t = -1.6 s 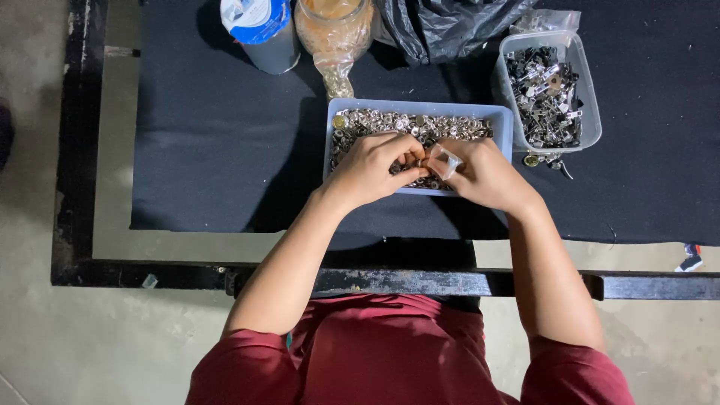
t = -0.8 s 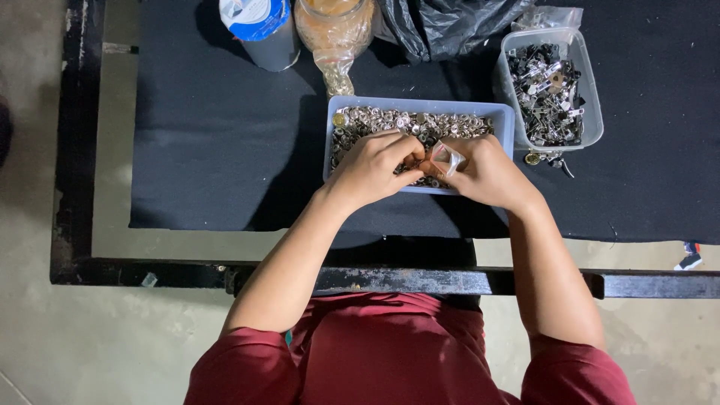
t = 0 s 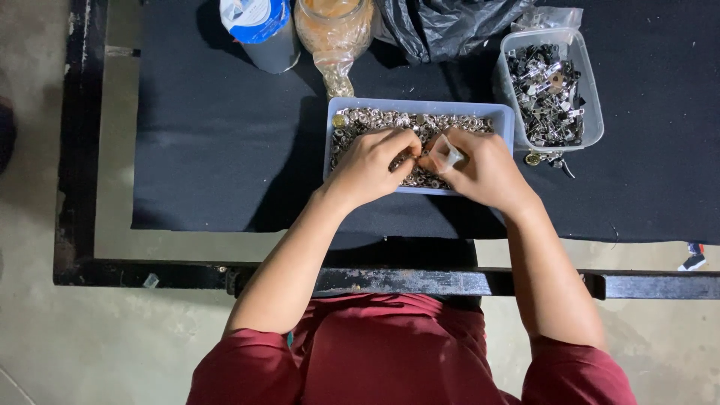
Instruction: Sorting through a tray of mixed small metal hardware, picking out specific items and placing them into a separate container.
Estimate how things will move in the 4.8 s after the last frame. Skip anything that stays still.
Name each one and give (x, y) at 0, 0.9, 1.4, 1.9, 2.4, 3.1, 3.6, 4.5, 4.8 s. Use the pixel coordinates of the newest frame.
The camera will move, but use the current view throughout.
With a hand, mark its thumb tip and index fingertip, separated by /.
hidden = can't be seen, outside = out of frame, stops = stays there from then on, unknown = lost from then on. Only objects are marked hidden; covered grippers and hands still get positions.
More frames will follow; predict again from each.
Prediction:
small clear plastic bag: (448, 155) (457, 154) (457, 153) (465, 148) (463, 159) (439, 152) (435, 153) (415, 147) (413, 143)
left hand: (415, 161)/(419, 153) (425, 159)/(434, 148) (427, 158)/(431, 151) (425, 159)/(428, 143) (426, 160)/(426, 155) (422, 154)/(424, 155) (423, 153)/(423, 151) (407, 148)/(414, 146) (397, 144)/(408, 146)
right hand: (431, 159)/(437, 161) (435, 155)/(438, 169) (426, 157)/(438, 163) (433, 144)/(440, 154) (430, 149)/(434, 164) (419, 157)/(436, 151) (422, 166)/(443, 162) (444, 146)/(446, 126) (424, 167)/(432, 144)

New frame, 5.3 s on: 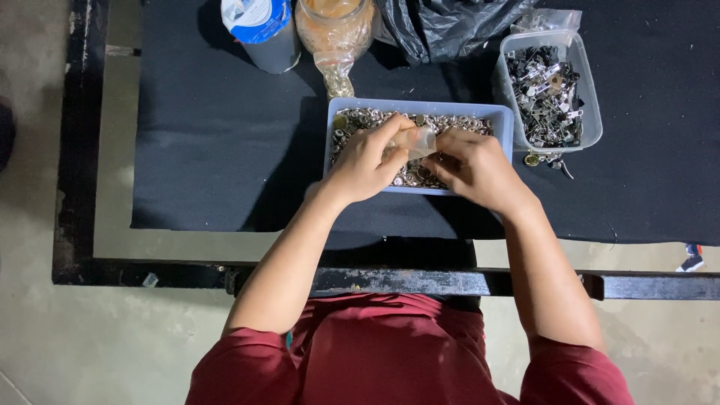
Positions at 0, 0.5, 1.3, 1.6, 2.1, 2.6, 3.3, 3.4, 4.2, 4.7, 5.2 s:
small clear plastic bag: (414, 142) (413, 137) (408, 164) (409, 170) (415, 176) (417, 178) (409, 154) (412, 153) (413, 161) (413, 161) (415, 155)
left hand: (401, 146)/(415, 141) (409, 148)/(418, 139) (422, 166)/(428, 154) (421, 168)/(426, 160) (423, 177)/(427, 160) (424, 173)/(427, 163) (423, 168)/(422, 136) (425, 168)/(423, 143) (412, 163)/(421, 154) (417, 169)/(418, 160) (423, 170)/(423, 148)
right hand: (429, 164)/(430, 157) (433, 159)/(433, 147) (431, 167)/(423, 133) (433, 169)/(422, 133) (434, 172)/(424, 140) (434, 173)/(424, 143) (429, 155)/(435, 154) (429, 155)/(431, 155) (422, 164)/(425, 163) (421, 163)/(420, 157) (423, 160)/(421, 145)

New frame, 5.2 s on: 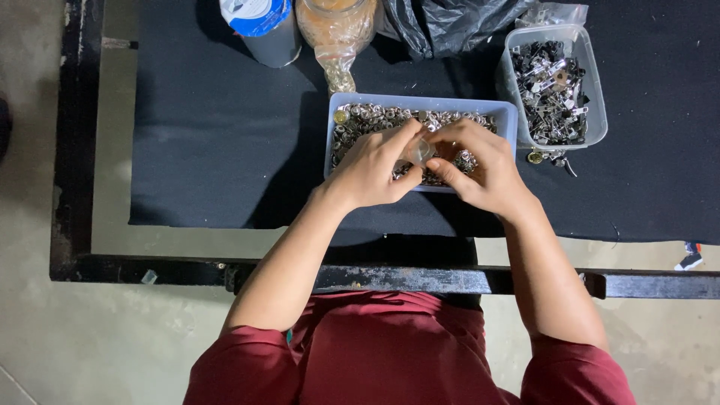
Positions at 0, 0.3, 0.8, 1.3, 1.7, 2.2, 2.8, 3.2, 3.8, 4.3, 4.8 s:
small clear plastic bag: (417, 152) (419, 152) (417, 148) (419, 140) (428, 149) (434, 146) (489, 121) (477, 118) (438, 151) (434, 160) (436, 158)
left hand: (426, 167)/(426, 144) (426, 166)/(427, 148) (426, 159)/(429, 141) (425, 153)/(441, 106) (439, 171)/(440, 97) (439, 169)/(437, 100) (426, 146)/(430, 135) (416, 157)/(423, 137) (407, 146)/(420, 146) (403, 140)/(414, 130) (406, 145)/(413, 140)
right hand: (426, 158)/(425, 142) (437, 156)/(442, 139) (435, 159)/(427, 131) (419, 175)/(422, 122) (423, 169)/(430, 160) (442, 163)/(441, 155) (479, 124)/(474, 119) (453, 126)/(461, 111) (435, 168)/(430, 144) (425, 170)/(425, 151) (425, 168)/(427, 153)

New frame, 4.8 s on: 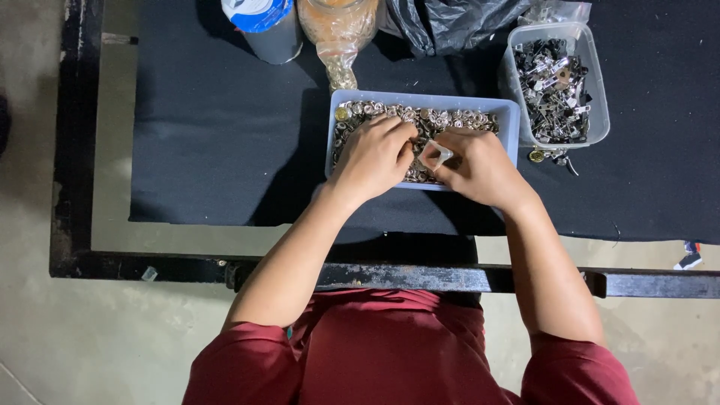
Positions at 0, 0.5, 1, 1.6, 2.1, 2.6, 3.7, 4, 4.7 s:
small clear plastic bag: (438, 155) (437, 154) (437, 155) (444, 146) (444, 150) (444, 149) (439, 144) (442, 151) (484, 133)
left hand: (408, 142)/(415, 138) (410, 141)/(415, 145) (419, 137)/(430, 133) (396, 131)/(401, 116) (414, 142)/(417, 140) (418, 150)/(434, 130) (425, 138)/(428, 133) (429, 151)/(432, 145) (421, 126)/(427, 118)
right hand: (426, 165)/(429, 151) (428, 167)/(429, 147) (432, 166)/(433, 151) (431, 144)/(436, 146) (432, 158)/(434, 153) (429, 159)/(424, 134) (424, 157)/(433, 141) (418, 160)/(434, 155) (456, 127)/(454, 126)

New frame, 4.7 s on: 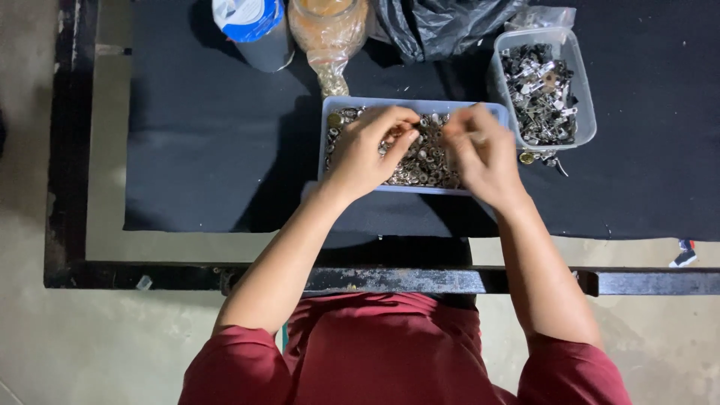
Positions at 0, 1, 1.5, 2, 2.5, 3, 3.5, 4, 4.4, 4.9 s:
small clear plastic bag: (475, 137) (516, 142) (443, 150) (436, 141) (430, 148) (449, 139) (493, 132) (473, 127) (433, 145) (378, 104)
left hand: (412, 131)/(418, 123) (476, 168)/(471, 169) (412, 150)/(412, 151) (411, 148)/(414, 152) (416, 141)/(419, 143) (397, 119)/(398, 113) (390, 137)/(393, 130) (407, 138)/(412, 139) (426, 167)/(440, 121) (395, 120)/(383, 101)
right hand: (447, 132)/(445, 130) (497, 122)/(493, 136) (426, 157)/(440, 156) (419, 157)/(436, 147) (417, 162)/(430, 153) (433, 146)/(433, 136) (470, 119)/(473, 120) (454, 122)/(460, 120) (426, 152)/(440, 117) (420, 148)/(430, 115)

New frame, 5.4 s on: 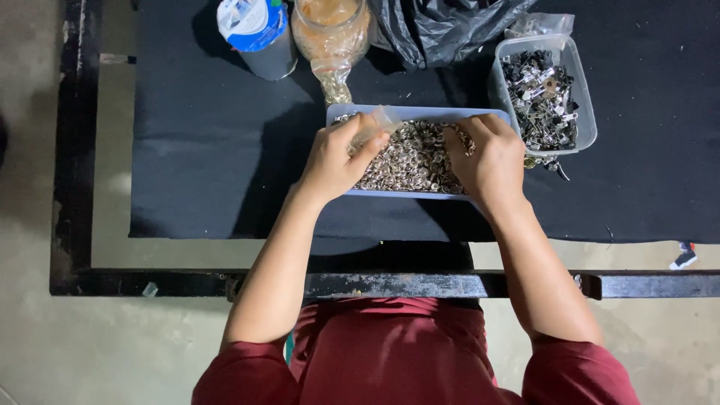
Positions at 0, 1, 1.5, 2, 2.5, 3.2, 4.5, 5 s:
small clear plastic bag: (372, 127) (388, 138) (386, 136) (388, 138) (401, 158) (398, 163) (370, 131) (375, 136)
left hand: (388, 136)/(384, 134) (396, 149)/(383, 147) (396, 147)/(379, 149) (393, 149)/(381, 150) (388, 160)/(402, 149) (413, 175)/(405, 156) (387, 140)/(374, 126) (392, 146)/(376, 134)
right hand: (444, 132)/(454, 123) (427, 162)/(426, 153) (426, 159)/(422, 155) (435, 153)/(435, 148) (416, 161)/(418, 159) (415, 156)/(423, 154) (431, 165)/(424, 154) (433, 161)/(429, 149)

